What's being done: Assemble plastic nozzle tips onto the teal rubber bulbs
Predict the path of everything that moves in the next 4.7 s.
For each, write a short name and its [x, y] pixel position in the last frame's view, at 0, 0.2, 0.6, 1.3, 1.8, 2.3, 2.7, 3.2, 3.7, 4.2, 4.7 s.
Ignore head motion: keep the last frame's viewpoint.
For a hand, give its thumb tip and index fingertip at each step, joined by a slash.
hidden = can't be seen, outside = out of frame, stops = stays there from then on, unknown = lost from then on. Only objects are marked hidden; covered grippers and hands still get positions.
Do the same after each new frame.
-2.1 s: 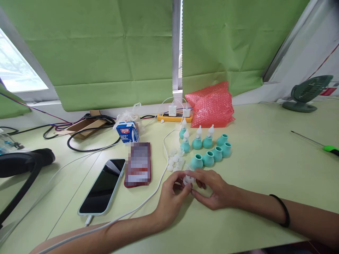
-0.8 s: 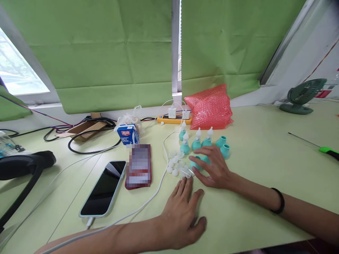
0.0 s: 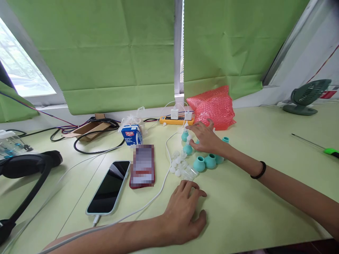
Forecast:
teal rubber bulb: [188, 150] [187, 149] [195, 164] [185, 187] [186, 192] [183, 189] [181, 184] [183, 187] [186, 193] [190, 195] [190, 195]
white nozzle tip: [189, 138] [195, 139] [210, 142] [201, 177] [204, 181] [202, 175] [197, 179] [195, 180] [196, 181] hidden hidden
clear plastic collar: [197, 146] [199, 147] [204, 150] [195, 181] [198, 185] [195, 180] [188, 172] [191, 176] stops
left hand: [202, 216]/[208, 199] [201, 214]/[207, 195] [183, 183]/[185, 177] [199, 188]/[194, 180] [200, 192]/[200, 185] [193, 182]/[194, 179] [187, 178]/[186, 169] [191, 181]/[187, 177] [188, 180]/[187, 170] [192, 184]/[188, 174] [192, 184]/[188, 174]
right hand: [191, 139]/[186, 128] [184, 141]/[183, 135] [201, 146]/[202, 144] [202, 176]/[196, 175] [199, 167]/[210, 185] [200, 168]/[213, 179] [195, 171]/[206, 178] [198, 183]/[197, 177] [199, 180]/[194, 179] [195, 180]/[192, 179] [194, 180]/[191, 176]

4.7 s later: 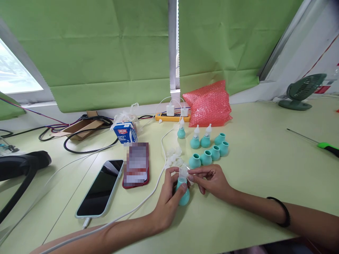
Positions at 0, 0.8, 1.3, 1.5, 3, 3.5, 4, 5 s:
teal rubber bulb: [183, 196] [183, 199] [183, 200] [183, 199] [182, 198] [181, 197] [178, 193] [176, 186]
clear plastic collar: [183, 174] [184, 176] [185, 177] [185, 177] [184, 176] [184, 175] [177, 170] [184, 172]
left hand: [186, 184]/[182, 173] [186, 184]/[183, 175] [186, 187]/[185, 177] [186, 186]/[185, 176] [185, 183]/[184, 175] [183, 183]/[183, 174] [179, 177]/[176, 170] [185, 181]/[181, 174]
right hand: [189, 179]/[185, 175] [191, 179]/[189, 180] [192, 180]/[191, 181] [192, 180]/[192, 181] [192, 178]/[191, 178] [192, 179]/[192, 180] [193, 174]/[193, 176] [192, 179]/[190, 174]

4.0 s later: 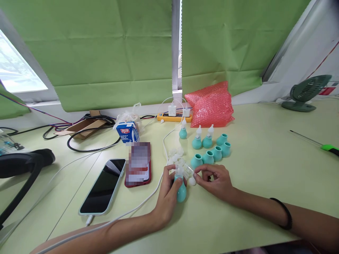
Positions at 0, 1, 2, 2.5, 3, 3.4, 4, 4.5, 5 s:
teal rubber bulb: [181, 193] [179, 186] [194, 205] [200, 227] [198, 208] [191, 191] [205, 190] [244, 139] [236, 146]
clear plastic collar: [179, 170] [186, 172] [203, 197] [206, 189] [187, 169] hidden hidden hidden hidden
left hand: [181, 177]/[178, 170] [187, 180]/[183, 174] [207, 210]/[199, 206] [216, 245]/[211, 224] [209, 219]/[208, 201] [194, 186]/[197, 180] [188, 187]/[195, 176] [192, 195]/[199, 186] [192, 199]/[202, 193]
right hand: [196, 174]/[196, 176] [194, 179]/[192, 174] [196, 189]/[209, 201] [196, 171]/[205, 189] [194, 172]/[190, 161] [198, 190]/[192, 179] [204, 195]/[210, 190] [237, 134]/[241, 133] [231, 140]/[236, 138]

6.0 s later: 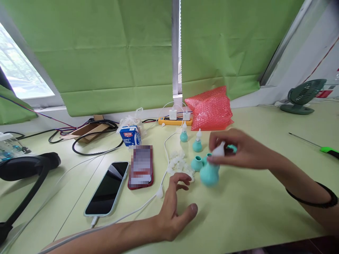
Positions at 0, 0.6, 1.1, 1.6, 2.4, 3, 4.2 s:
teal rubber bulb: [209, 174] [187, 205] [191, 198] [196, 203] [196, 207] [198, 198] [199, 195]
white nozzle tip: [219, 150] [195, 182] hidden hidden hidden hidden hidden
clear plastic collar: [215, 159] [193, 196] [183, 178] [183, 182] [183, 187] [184, 184] [185, 193]
left hand: [195, 206]/[191, 180] [197, 202]/[196, 211] [189, 181]/[190, 180] [195, 187]/[184, 183] [193, 187]/[186, 186] [194, 189]/[187, 185] [192, 191]/[186, 199]
right hand: [207, 162]/[216, 156] [181, 168]/[195, 181] [185, 162]/[186, 162] [190, 185]/[186, 182] [190, 186]/[187, 187] [190, 160]/[191, 162] [195, 194]/[187, 189]

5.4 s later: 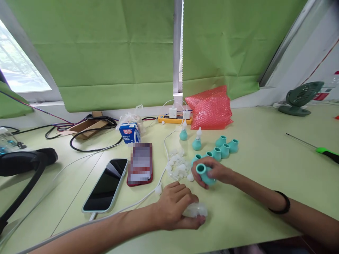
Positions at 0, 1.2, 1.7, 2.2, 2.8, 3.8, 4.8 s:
teal rubber bulb: [207, 175] [190, 149] stops
teal rubber bulb with clear collar: [197, 145] [197, 145] [193, 134] [183, 191] [180, 186] [179, 182] [180, 182]
white nozzle tip: [199, 132] [199, 132] [206, 123] [184, 172] [192, 173] [188, 167] [186, 169]
left hand: [205, 218]/[197, 205] [190, 196]/[197, 186] [192, 196]/[197, 180] [188, 183]/[192, 175] [189, 185]/[191, 177] [188, 180]/[187, 170] [188, 180]/[183, 173]
right hand: [206, 178]/[201, 181] [195, 133]/[195, 127] [200, 128]/[203, 118] [181, 184]/[179, 176] [191, 170]/[188, 174] [192, 178]/[190, 181] [192, 179]/[189, 179]

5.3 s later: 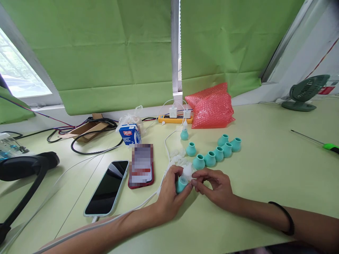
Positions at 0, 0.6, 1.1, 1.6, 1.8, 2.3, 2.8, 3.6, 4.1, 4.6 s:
teal rubber bulb with clear collar: [181, 185] [181, 184] [181, 184] [182, 185] [182, 185] [182, 186] [181, 186] [182, 186] [177, 185] [184, 195]
white nozzle tip: [188, 171] [187, 170] [186, 170] [186, 170] [186, 170] [187, 171] [186, 171] [189, 172] [182, 174] [193, 184]
left hand: [189, 182]/[184, 175] [190, 182]/[184, 175] [189, 182]/[184, 174] [189, 184]/[185, 175] [189, 183]/[185, 176] [189, 185]/[186, 179] [187, 184]/[184, 177] [189, 185]/[185, 179] [183, 185]/[183, 175] [191, 198]/[195, 185]
right hand: [194, 183]/[194, 181] [192, 182]/[192, 182] [193, 181]/[192, 179] [193, 179]/[191, 180] [193, 180]/[190, 179] [196, 182]/[194, 184] [195, 182]/[194, 184] [196, 183]/[197, 186] [192, 178]/[191, 178] [193, 176]/[187, 175]

